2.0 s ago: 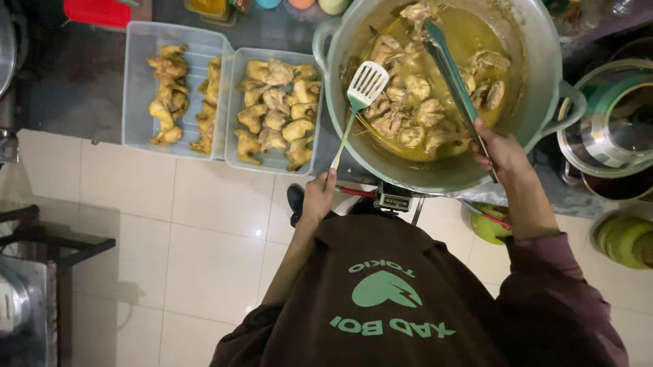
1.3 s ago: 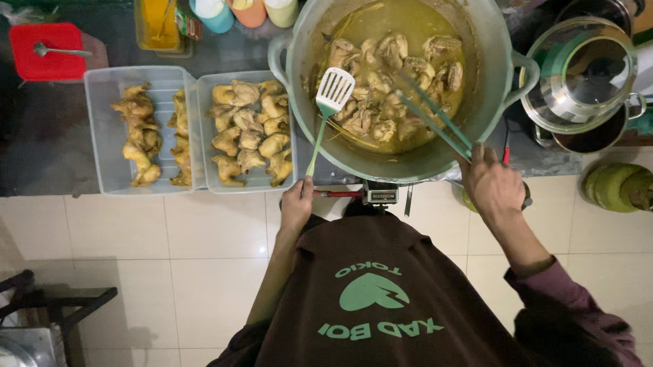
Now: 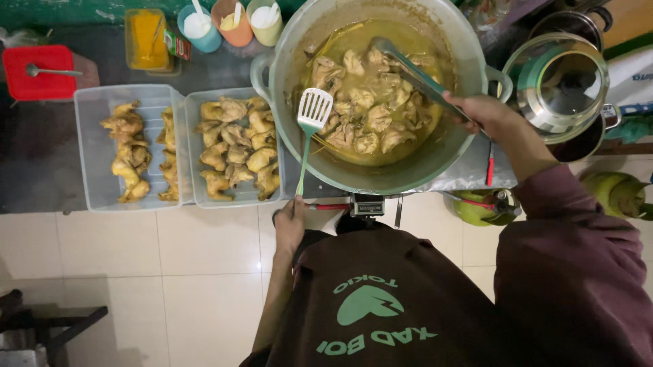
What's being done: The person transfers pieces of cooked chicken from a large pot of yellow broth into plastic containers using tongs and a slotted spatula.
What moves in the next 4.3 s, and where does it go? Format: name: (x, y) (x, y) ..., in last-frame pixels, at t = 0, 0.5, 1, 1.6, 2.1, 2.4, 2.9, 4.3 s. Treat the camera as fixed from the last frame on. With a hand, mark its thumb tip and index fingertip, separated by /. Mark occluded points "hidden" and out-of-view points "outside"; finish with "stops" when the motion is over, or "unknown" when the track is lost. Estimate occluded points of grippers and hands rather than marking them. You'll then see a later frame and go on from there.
slotted spatula with green handle: (308, 134) (305, 133) (327, 132) (360, 153) (356, 165) (354, 167) (357, 160) (347, 132)
metal tongs: (428, 87) (427, 82) (424, 166) (399, 200) (398, 209) (406, 210) (429, 188) (396, 164)
pale cooked chicken piece: (383, 57) (384, 24) (398, 94) (381, 130) (374, 138) (364, 130) (369, 128) (387, 99)
left hand: (299, 200)/(305, 211) (293, 197)/(299, 207) (307, 193)/(309, 209) (334, 208)/(336, 218) (338, 218)/(338, 223) (337, 216)/(338, 210) (336, 204)/(338, 222) (335, 200)/(337, 211)
right hand: (442, 91)/(447, 114) (447, 100)/(438, 127) (446, 196)/(424, 212) (417, 224)/(398, 237) (424, 228)/(400, 245) (440, 236)/(412, 259) (447, 240)/(476, 224) (409, 217)/(407, 214)

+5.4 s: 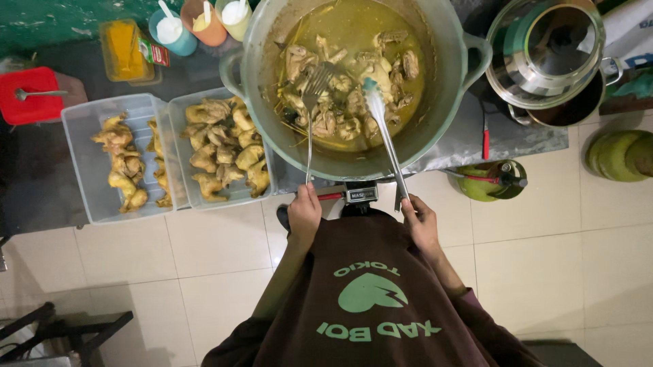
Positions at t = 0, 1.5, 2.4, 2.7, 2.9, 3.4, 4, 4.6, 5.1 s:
slotted spatula with green handle: (310, 114) (318, 112) (329, 127) (327, 130) (320, 125) (197, 132) (134, 165) (140, 166) (141, 164)
metal tongs: (388, 146) (382, 151) (393, 150) (389, 159) (383, 162) (301, 209) (259, 202) (252, 197) (244, 203)
pale cooked chicken piece: (377, 76) (365, 88) (373, 89) (367, 101) (361, 104) (241, 178) (203, 199) (198, 206) (179, 212)
left hand: (312, 187)/(310, 196) (313, 182)/(313, 188) (323, 187)/(322, 198) (321, 192)/(320, 199) (316, 189)/(317, 198) (192, 206)/(204, 209) (143, 236)/(158, 244) (148, 236)/(163, 243) (148, 234)/(162, 241)
right hand: (407, 200)/(402, 198) (397, 200)/(406, 192) (406, 204)/(410, 196) (408, 211)/(410, 205) (402, 217)/(401, 212) (334, 239)/(342, 232) (290, 217)/(303, 203) (284, 207)/(279, 188) (279, 210)/(290, 205)

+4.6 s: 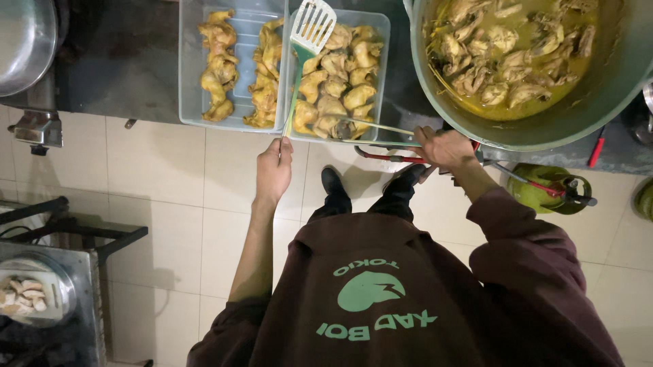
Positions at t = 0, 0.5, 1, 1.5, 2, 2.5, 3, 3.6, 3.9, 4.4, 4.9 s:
slotted spatula with green handle: (301, 61) (300, 60) (307, 59) (305, 55) (296, 56) (294, 55) (277, 62) (346, 35) (430, 61) (455, 73) (450, 69)
metal tongs: (383, 134) (390, 135) (391, 139) (398, 146) (380, 149) (392, 139) (364, 106) (358, 126) (439, 172) (495, 183) (558, 141)
left hand: (283, 141)/(291, 154) (282, 139)/(289, 152) (285, 137)/(293, 149) (284, 135)/(292, 148) (278, 135)/(286, 147) (276, 134)/(283, 147) (264, 140)/(273, 153) (316, 123)/(324, 143) (390, 127)/(390, 152) (422, 129)/(416, 152) (421, 133)/(417, 155)
right hand: (416, 153)/(418, 131) (434, 152)/(442, 149) (422, 158)/(434, 149) (428, 165)/(441, 156) (402, 168)/(413, 171) (423, 171)/(431, 174) (387, 136)/(411, 148) (382, 166)/(389, 175) (451, 226)/(434, 230) (506, 244)/(480, 247) (551, 208)/(525, 211)

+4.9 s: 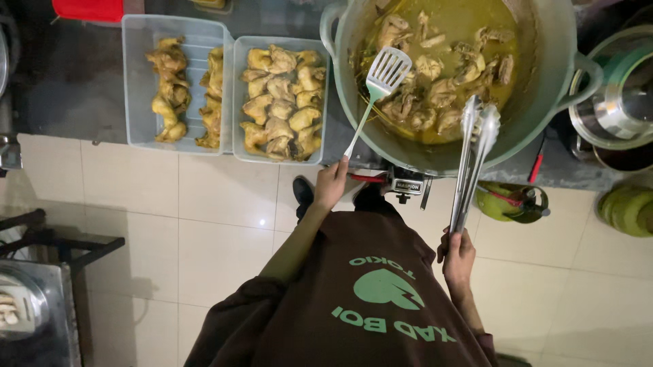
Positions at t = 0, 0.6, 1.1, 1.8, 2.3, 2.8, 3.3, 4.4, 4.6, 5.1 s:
slotted spatula with green handle: (372, 99) (381, 93) (396, 90) (376, 85) (377, 91) (380, 86) stops
metal tongs: (469, 168) (465, 162) (439, 136) (471, 131) (475, 138) (371, 134) (282, 145) (237, 103) (230, 103) (223, 96)
yellow chicken leg piece: (256, 108) (256, 108) (256, 108) (256, 108) (256, 108) (256, 108) (256, 108) (243, 109) (241, 109) (236, 112)
left hand: (345, 161)/(345, 180) (356, 160)/(359, 178) (372, 162)/(375, 184) (366, 155)/(371, 170) (382, 157)/(382, 166) (297, 181)/(303, 187) (237, 230)/(236, 234) (216, 239)/(219, 244) stops
right hand: (461, 233)/(444, 233) (459, 221)/(453, 226) (444, 193)/(449, 195) (471, 200)/(466, 201) (475, 208)/(477, 197) (406, 186)/(425, 168) (305, 171)/(326, 169) (262, 105)/(274, 116) (256, 92)/(264, 108) (248, 78)/(257, 85)

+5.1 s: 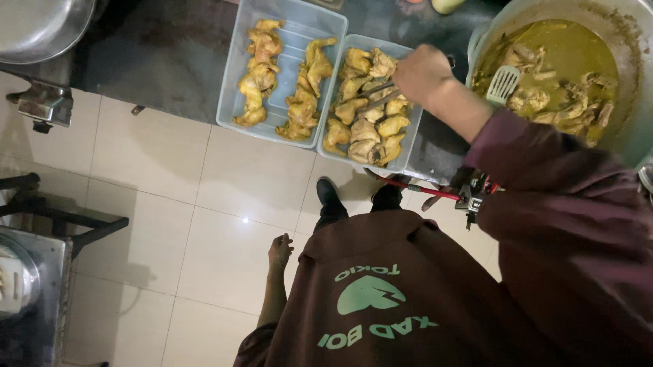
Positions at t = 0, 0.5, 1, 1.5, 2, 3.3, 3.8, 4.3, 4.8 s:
metal tongs: (380, 95) (370, 110) (371, 118) (382, 112) (408, 107) (394, 119) (387, 101) (387, 89) (383, 84)
yellow chicken leg piece: (349, 110) (349, 117) (351, 118) (344, 116) (353, 108) (350, 96) stops
right hand: (416, 82)/(426, 91) (398, 98)/(402, 99) (404, 113)/(408, 123) (427, 121)/(442, 124) (444, 116)/(457, 121) (410, 127)/(399, 152) (406, 133)/(428, 139) (413, 120)/(424, 129) (409, 116)/(415, 133)

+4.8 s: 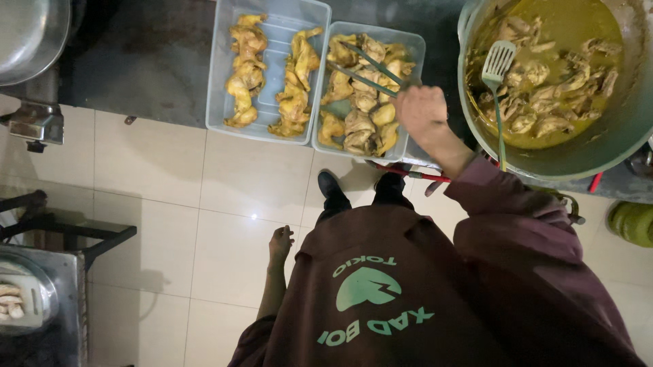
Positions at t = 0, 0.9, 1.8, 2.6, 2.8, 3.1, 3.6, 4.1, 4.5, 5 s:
metal tongs: (371, 71) (377, 69) (369, 139) (364, 148) (366, 149) (369, 148) (370, 144) (373, 128) (374, 129) (375, 121)
yellow chicken leg piece: (331, 129) (331, 129) (331, 129) (331, 128) (332, 130) (333, 122) (334, 111) (336, 101) stops
right hand: (402, 103)/(409, 120) (411, 95)/(420, 107) (393, 158)/(407, 159) (384, 177)/(399, 157) (388, 182)/(401, 158) (387, 177)/(403, 155) (389, 175)/(408, 155) (396, 160)/(403, 137) (401, 165)/(411, 140) (407, 157)/(413, 167)

